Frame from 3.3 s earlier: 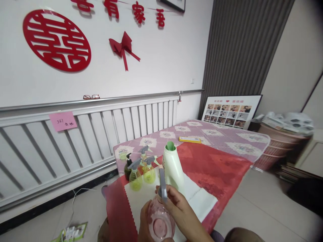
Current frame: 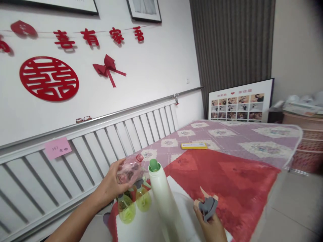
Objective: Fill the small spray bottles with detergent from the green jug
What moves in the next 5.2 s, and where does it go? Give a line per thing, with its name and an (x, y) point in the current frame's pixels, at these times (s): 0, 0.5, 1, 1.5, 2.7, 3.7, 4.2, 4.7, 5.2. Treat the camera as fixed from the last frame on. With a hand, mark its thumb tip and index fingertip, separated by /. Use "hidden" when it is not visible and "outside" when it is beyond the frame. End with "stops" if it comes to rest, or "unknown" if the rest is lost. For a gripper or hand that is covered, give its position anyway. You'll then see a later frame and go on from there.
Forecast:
pink translucent spray bottle: (129, 170) (134, 166) (135, 163) (135, 163) (136, 162) stops
left hand: (129, 181)/(124, 159) (134, 175)/(131, 155) (133, 172)/(134, 152) (133, 171)/(135, 151) (129, 169)/(135, 151) stops

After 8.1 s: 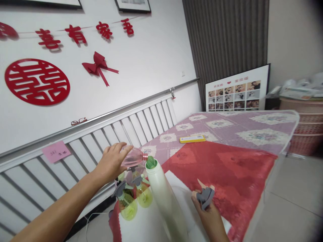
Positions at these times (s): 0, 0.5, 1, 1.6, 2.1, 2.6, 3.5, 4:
left hand: (124, 164)/(132, 147) (124, 164)/(133, 147) (123, 164)/(132, 146) (124, 163)/(133, 146) (123, 163)/(133, 146) (122, 163)/(134, 146) (122, 161)/(136, 146) (122, 157)/(138, 145)

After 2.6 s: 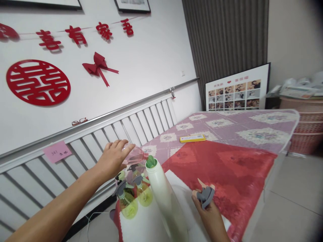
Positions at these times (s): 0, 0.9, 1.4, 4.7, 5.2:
pink translucent spray bottle: (134, 155) (135, 154) (136, 152) (116, 234) (117, 234)
grey trigger spray head with tube: (205, 196) (206, 196) (206, 196) hidden (201, 209)
left hand: (123, 162)/(134, 145) (123, 160)/(136, 145) (123, 156)/(138, 144) (143, 241)/(132, 218) outside/(131, 219)

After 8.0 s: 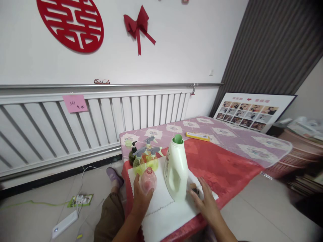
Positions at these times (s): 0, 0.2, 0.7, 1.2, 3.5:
left hand: (150, 189)/(138, 176) (149, 191)/(139, 177) (152, 152)/(156, 167) (147, 154)/(152, 163) unknown
right hand: (194, 189)/(198, 179) (199, 187)/(198, 183) (186, 159)/(184, 176) (188, 159)/(186, 173) (188, 183)/(189, 172)

